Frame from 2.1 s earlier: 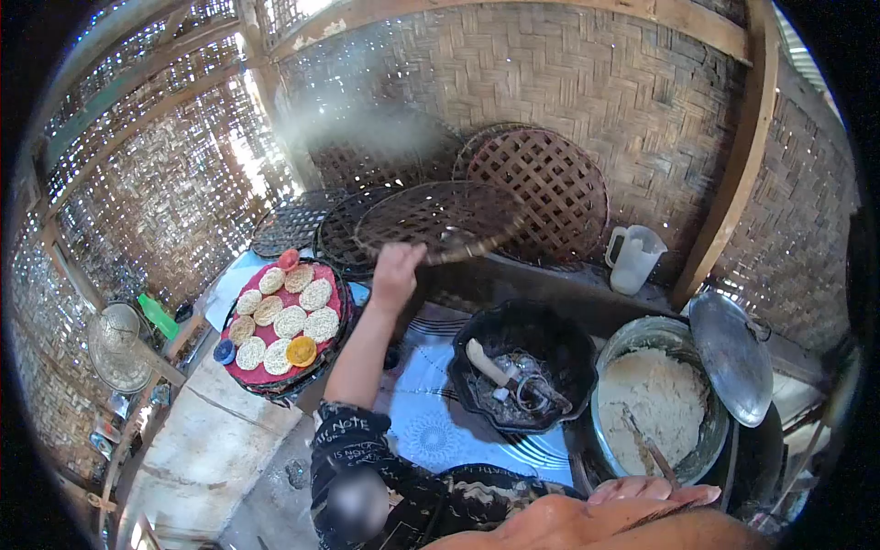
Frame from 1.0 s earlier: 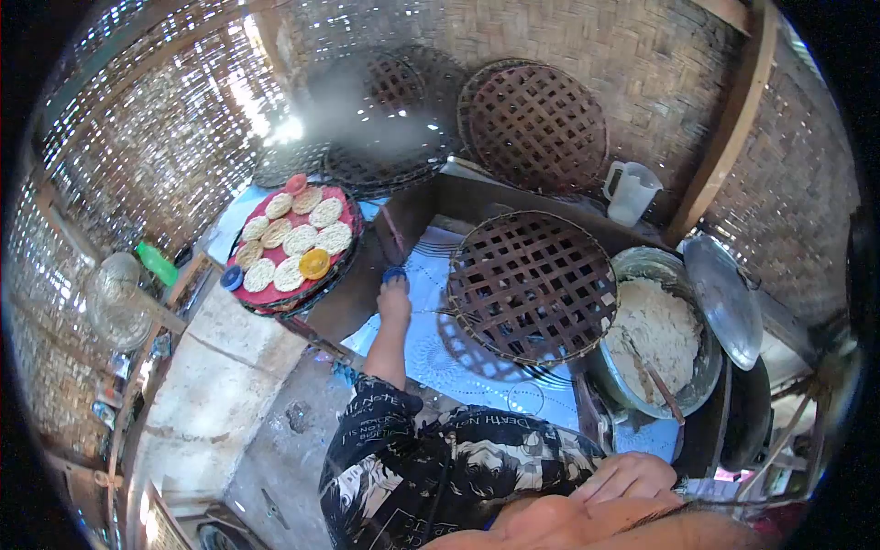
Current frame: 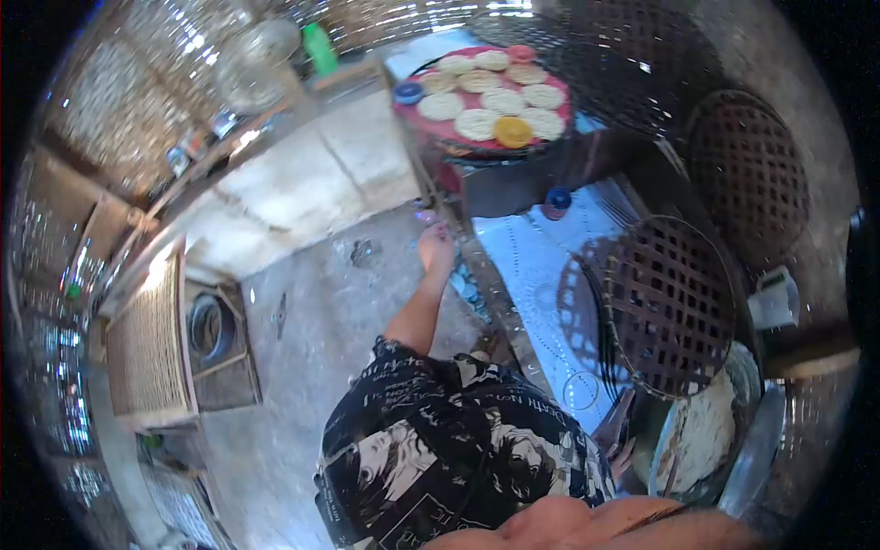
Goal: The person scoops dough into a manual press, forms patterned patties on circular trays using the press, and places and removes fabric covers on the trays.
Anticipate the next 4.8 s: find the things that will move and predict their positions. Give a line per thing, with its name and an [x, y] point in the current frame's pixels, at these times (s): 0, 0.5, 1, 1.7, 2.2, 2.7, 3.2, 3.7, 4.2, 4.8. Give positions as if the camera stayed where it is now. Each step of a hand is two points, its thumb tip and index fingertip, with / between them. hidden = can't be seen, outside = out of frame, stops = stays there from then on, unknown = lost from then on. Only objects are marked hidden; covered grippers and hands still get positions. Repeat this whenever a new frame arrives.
pink round fabric liner: hidden [469, 178] [452, 181] [382, 199] [503, 202] [664, 301] [662, 308] [668, 296] stops
left hand: [448, 231]/[444, 229] [469, 209]/[474, 194] [424, 187]/[429, 184] [335, 150]/[346, 143] [503, 97]/[525, 93] [477, 241]/[503, 228] [463, 291]/[477, 283] [427, 324]/[435, 326] [438, 290]/[440, 289] [431, 303]/[434, 304]
right hand: [599, 446]/[637, 438] [591, 417]/[627, 406] [535, 380]/[560, 362] [498, 325]/[502, 323] [543, 249]/[575, 202] [716, 326]/[725, 321] [726, 334]/[755, 326] [610, 349]/[642, 306] [481, 368]/[491, 348] [643, 383]/[616, 379]

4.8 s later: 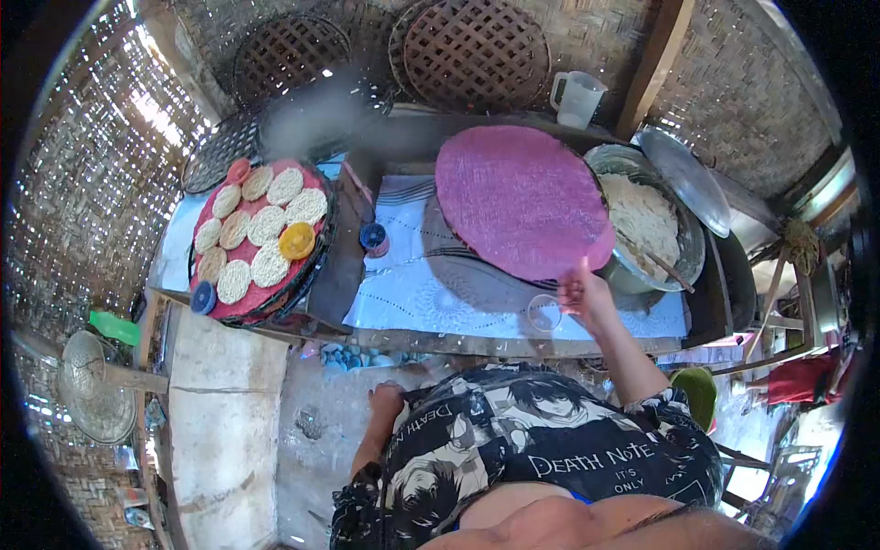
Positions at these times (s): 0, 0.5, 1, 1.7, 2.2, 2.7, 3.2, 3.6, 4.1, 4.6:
pink round fabric liner: [524, 201] [532, 193] [529, 201] [433, 246] [270, 399] [238, 497] [187, 418] [200, 357] [218, 348] [207, 352]
small yellow plastic cup: [297, 241] [297, 241] [297, 241] [297, 241] [297, 241] [297, 241] [282, 258] [286, 254] [312, 235] [334, 217]
left hand: [401, 398]/[402, 396] [404, 405]/[400, 397] [406, 413]/[402, 406] [357, 343]/[343, 325] [323, 424]/[320, 411] [211, 507]/[206, 495] [152, 400]/[162, 397] [171, 376]/[171, 371] [208, 366]/[207, 360] [210, 390]/[204, 379]
right hand: [580, 260]/[561, 280] [603, 240]/[607, 247] [593, 243]/[600, 238] [494, 316]/[489, 322] [361, 436]/[345, 417] [322, 376]/[309, 350] [246, 303]/[217, 259] [239, 276]/[225, 228] [269, 233]/[265, 205] [309, 214]/[302, 197]

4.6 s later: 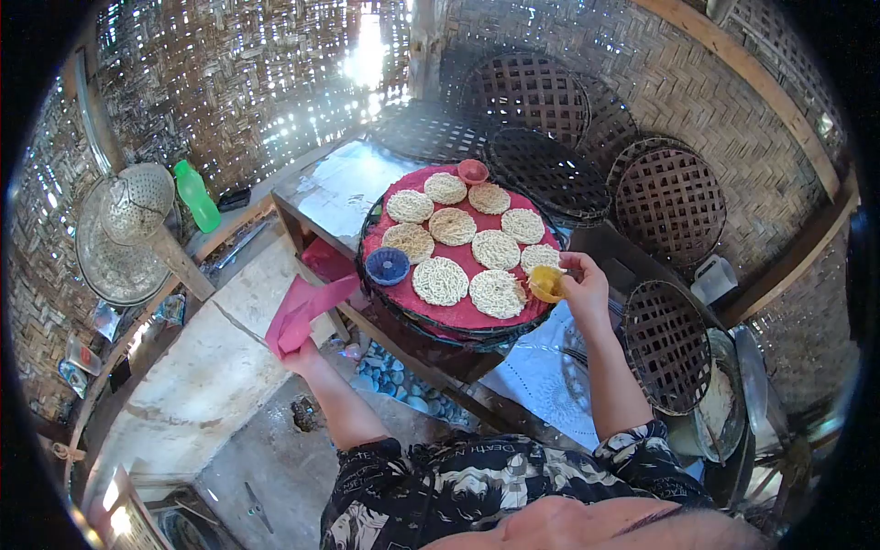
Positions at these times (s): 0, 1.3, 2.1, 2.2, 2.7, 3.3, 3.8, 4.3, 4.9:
pink round fabric liner: [305, 308] hidden hidden hidden hidden [370, 327] stops
red printed round fabric liner: hidden hidden hidden hidden hidden hidden [397, 378] [382, 376] [309, 386]
left hand: [270, 341]/[269, 325] [417, 305]/[399, 287] [434, 336]/[437, 314] [433, 334]/[436, 313] [428, 353]/[425, 334] [392, 361]/[394, 353] [352, 387]/[350, 381] [360, 383]/[357, 383] [252, 411]/[255, 405]
right hand: [563, 278]/[562, 257] [508, 333]/[526, 304] [547, 308]/[554, 295] [547, 309]/[552, 299] [564, 324]/[565, 308] [570, 365]/[571, 351] [480, 427]/[472, 414] [413, 404]/[418, 369] [418, 352]/[449, 329]

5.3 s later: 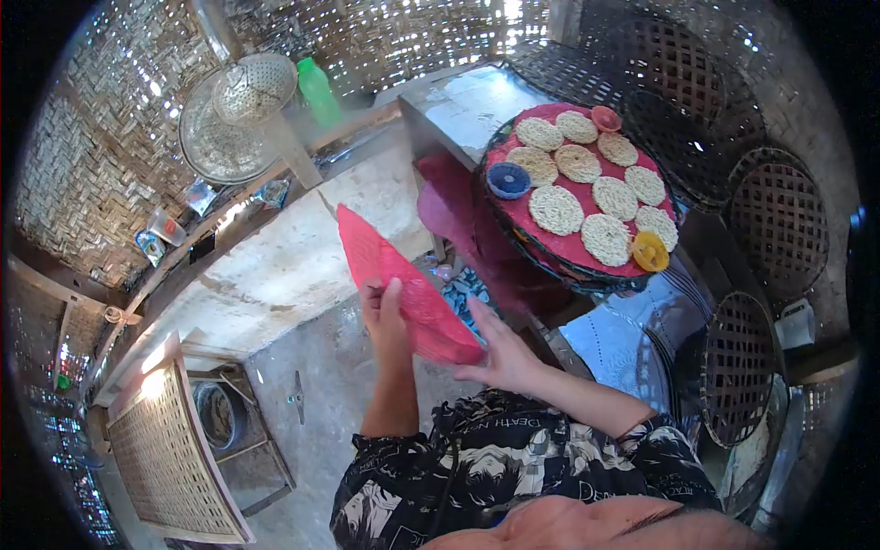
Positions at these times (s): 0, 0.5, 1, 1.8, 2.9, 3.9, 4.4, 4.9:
red printed round fabric liner: [406, 291] [705, 330] [789, 375] [754, 380] [741, 376] stops
white ring mold: hidden [709, 478] hidden hidden hidden [660, 417] [727, 408] [721, 404]
dough press barrel with handles: hidden hidden [686, 470] [686, 470] [686, 470] [698, 516] [766, 461] [760, 443]
wooden dough press plunger: hidden hidden [679, 463] [679, 463] [679, 463] [698, 512] [779, 473] [775, 445]
left hand: [393, 282]/[384, 277] [552, 330]/[554, 294] [755, 354]/[759, 325] [726, 322]/[733, 316] [709, 310]/[728, 299] [654, 430]/[657, 426] [716, 426]/[725, 426] [800, 341]/[815, 366]
right hand: [462, 360]/[471, 307] [770, 381]/[775, 354] [808, 414]/[815, 399] [786, 408]/[787, 406] [781, 421]/[789, 407] [690, 540]/[695, 517] [766, 512]/[754, 488] [773, 477]/[752, 462]

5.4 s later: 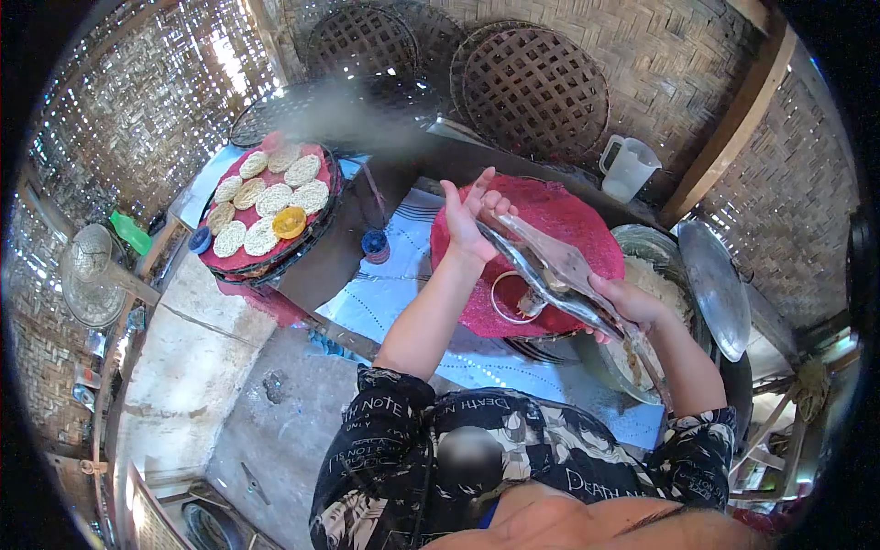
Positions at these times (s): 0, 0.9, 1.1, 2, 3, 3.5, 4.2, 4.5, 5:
dough press barrel with handles: [546, 282] [545, 287] [526, 292] [674, 319] [486, 282] [360, 323] [540, 335] [533, 343] [476, 318]
wooden dough press plunger: [558, 261] [550, 268] [533, 274] [745, 361] [564, 319] [469, 341] [485, 349] [491, 353] [501, 357]
wooden dough spatula: [649, 368] [649, 368] hidden hidden [664, 334] [624, 319] [647, 339] [663, 332] [693, 338]
left hand: [442, 180]/[492, 170] [438, 185]/[481, 193] [419, 188]/[463, 196] [645, 321]/[646, 313] [547, 310]/[542, 272] [426, 337]/[414, 308] [548, 352]/[549, 307] [545, 349]/[543, 309] [493, 316]/[488, 282]
right hand: [594, 273]/[583, 314] [581, 286]/[586, 310] [565, 295]/[568, 318] [719, 358]/[742, 350] [678, 359]/[675, 350] [632, 338]/[632, 337] [691, 363]/[669, 360] [681, 340]/[674, 314] [698, 339]/[711, 328]

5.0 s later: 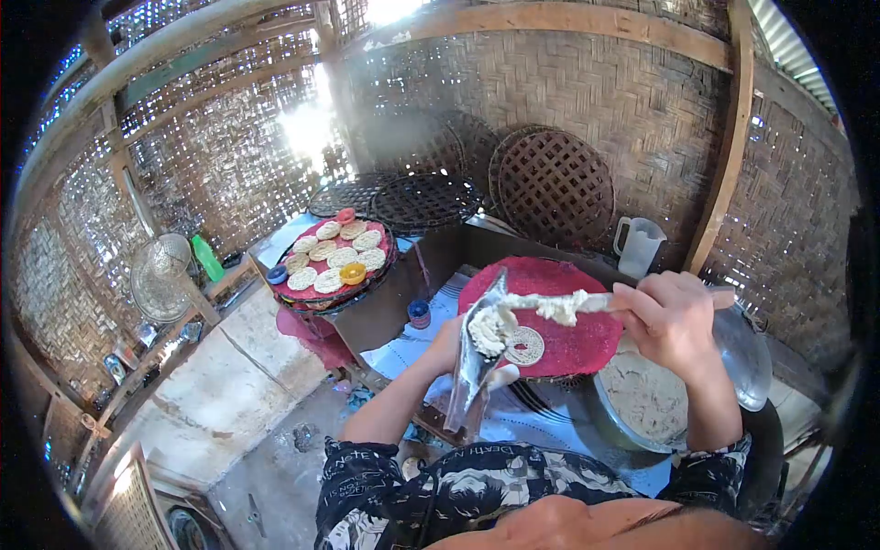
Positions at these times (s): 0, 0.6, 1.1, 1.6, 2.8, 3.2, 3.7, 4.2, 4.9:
dough press barrel with handles: [478, 344] [462, 330] [472, 335] [479, 340] [521, 313] [513, 303] [474, 293] [512, 319] [513, 331]
wooden dough press plunger: [498, 381] [475, 375] [487, 369] [490, 377] [543, 365] [538, 368] [537, 357] [605, 348] [535, 311]
wooden dough spatula: [598, 301] [603, 293] [572, 316] [619, 322] [582, 308] [597, 341] [666, 360] hidden hidden
left hand: [490, 342]/[490, 318] [477, 331]/[484, 310] [478, 335]/[478, 310] [488, 336]/[485, 314] [522, 305]/[531, 291] [520, 287]/[536, 287] [514, 312]/[509, 285] [538, 316]/[541, 266] [531, 361]/[531, 327]
right hand: [622, 316]/[622, 299] [633, 307]/[639, 292] [601, 326]/[606, 310] [550, 344]/[536, 329] [605, 339]/[614, 326] [621, 362]/[628, 349] [673, 380]/[677, 368] [654, 349]/[576, 359] [531, 373]/[541, 311]

